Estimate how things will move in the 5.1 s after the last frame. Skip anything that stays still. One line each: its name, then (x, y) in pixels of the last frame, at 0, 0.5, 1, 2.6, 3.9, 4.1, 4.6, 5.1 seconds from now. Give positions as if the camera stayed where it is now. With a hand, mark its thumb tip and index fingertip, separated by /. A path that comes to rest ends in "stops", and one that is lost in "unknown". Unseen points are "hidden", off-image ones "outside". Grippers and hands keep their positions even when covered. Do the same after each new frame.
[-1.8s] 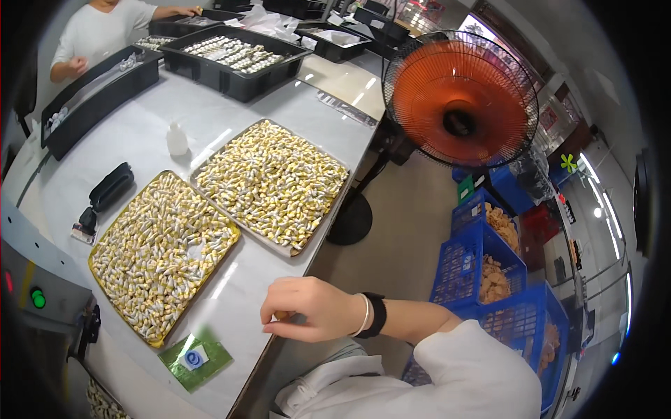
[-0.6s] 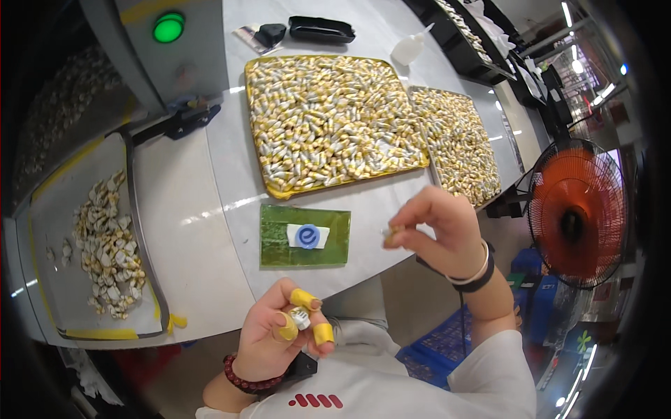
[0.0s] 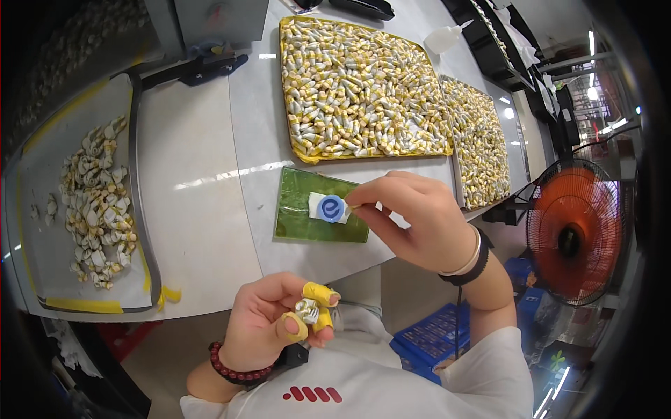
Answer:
white and gold figurine torso: (307, 311) (302, 307) (342, 316) (353, 334) (324, 330) (321, 338) (310, 330) (335, 332)
white and gold figurine arm: (351, 207) hidden hidden (371, 342) (344, 338) (341, 347) (332, 336) (358, 339)
white and gold figurine arm: hidden hidden hidden hidden (415, 208) (339, 212) (354, 250) (373, 298)
left hand: (290, 324)/(325, 291) (274, 304)/(321, 299) (317, 306)/(349, 313) (365, 336)/(357, 309) (350, 353)/(320, 309) (345, 355)/(325, 315) (338, 354)/(306, 311) (344, 333)/(325, 313)
right hand: (367, 212)/(364, 204) (351, 219)/(344, 214) (378, 302)/(367, 287) (455, 268)/(467, 251) (432, 207)/(430, 194) (362, 218)/(355, 214) (347, 218)/(338, 214) (378, 297)/(381, 288)

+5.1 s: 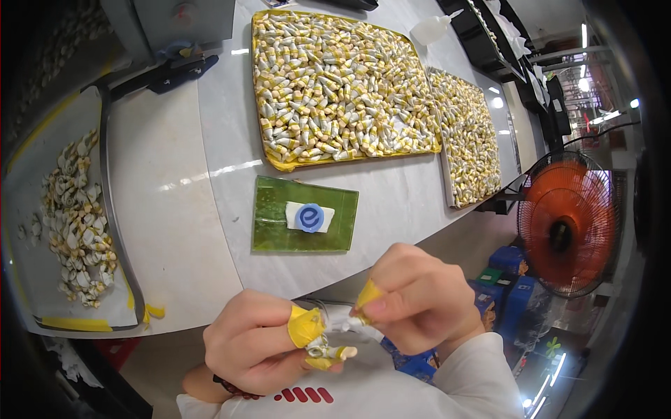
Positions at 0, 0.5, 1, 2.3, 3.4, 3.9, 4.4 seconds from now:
white and gold figurine torso: (319, 347) (347, 350) (359, 356) (378, 352) hidden hidden hidden
white and gold figurine arm: (343, 353) (366, 354) (376, 358) (395, 363) hidden hidden hidden
white and gold figurine arm: (355, 315) (363, 338) (373, 343) (400, 350) hidden hidden hidden
left hand: (329, 346)/(307, 328) (338, 345)/(336, 336) (351, 351)/(347, 341) (370, 364)/(357, 336) (60, 73)/(56, 62) unknown
right hand: (361, 312)/(363, 307) (368, 335)/(368, 327) (378, 342)/(379, 332) (383, 348)/(392, 339) (418, 293)/(423, 285) (422, 141)/(418, 136) (393, 122)/(393, 118)

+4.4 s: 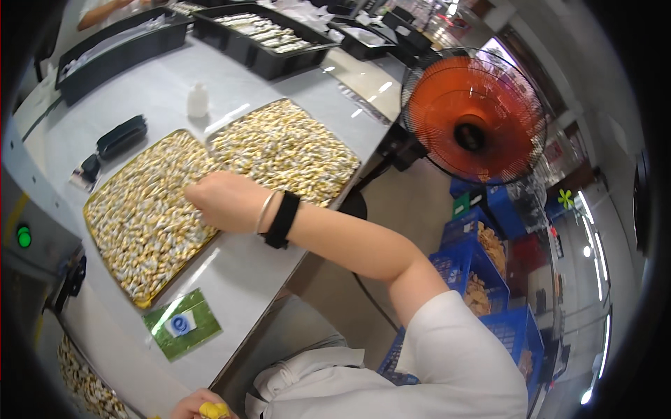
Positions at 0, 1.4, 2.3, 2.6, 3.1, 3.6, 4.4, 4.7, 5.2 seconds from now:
white and gold figurine torso: hidden (199, 403) (236, 402) (231, 398) (223, 393) (226, 392) (206, 411) (198, 409) (212, 408)
white and gold figurine arm: hidden hidden hidden hidden (231, 394) (234, 393) (213, 415) (206, 411) (224, 412)
white and gold figurine arm: hidden hidden hidden hidden hidden hidden (183, 320) (183, 327) (183, 340)
left hand: outside/(214, 407) (181, 412)/(208, 392) (210, 398)/(249, 390) (222, 401)/(248, 386) (221, 403)/(227, 382) (222, 402)/(231, 381) outside/(217, 396) outside/(198, 393) (228, 405)/(202, 392)
right hand: (207, 209)/(207, 205) (205, 325)/(189, 324) (232, 391)/(212, 384) (231, 384)/(219, 387) (295, 173)/(291, 167) (291, 163)/(287, 161) (203, 320)/(195, 315) (205, 325)/(197, 320) (203, 337)/(186, 335)

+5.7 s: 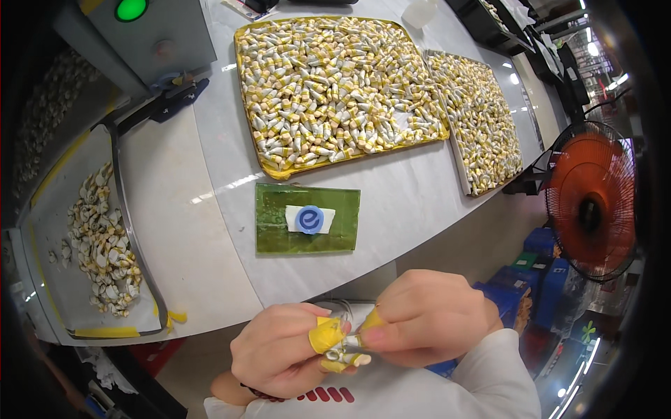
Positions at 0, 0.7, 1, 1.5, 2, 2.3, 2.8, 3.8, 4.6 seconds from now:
white and gold figurine torso: (337, 352) (354, 360) (356, 341) (365, 345) hidden hidden hidden hidden hidden
white and gold figurine arm: (358, 359) (374, 365) (372, 349) (379, 366) hidden hidden hidden hidden hidden
white and gold figurine arm: (354, 339) (368, 349) (373, 334) (382, 351) hidden hidden hidden hidden hidden
white and gold figurine torso: hidden hidden hidden hidden hidden hidden hidden (301, 285) (259, 319)
white and gold figurine arm: hidden hidden hidden hidden hidden hidden hidden (396, 88) (318, 220)
left hand: (356, 354)/(336, 326) (347, 354)/(345, 340) (366, 338)/(348, 313) (366, 366)/(353, 325) (75, 261)/(62, 240) (62, 119)/(59, 100) (66, 99)/(64, 95) (277, 289)/(287, 261) (220, 329)/(271, 295)
right hand: (373, 334)/(364, 330) (379, 344)/(377, 339) (376, 344)/(376, 333) (371, 354)/(378, 343) (390, 312)/(394, 300) (415, 290)/(419, 285) (479, 242)/(482, 238) (405, 98)/(403, 87) (343, 226)/(329, 222)

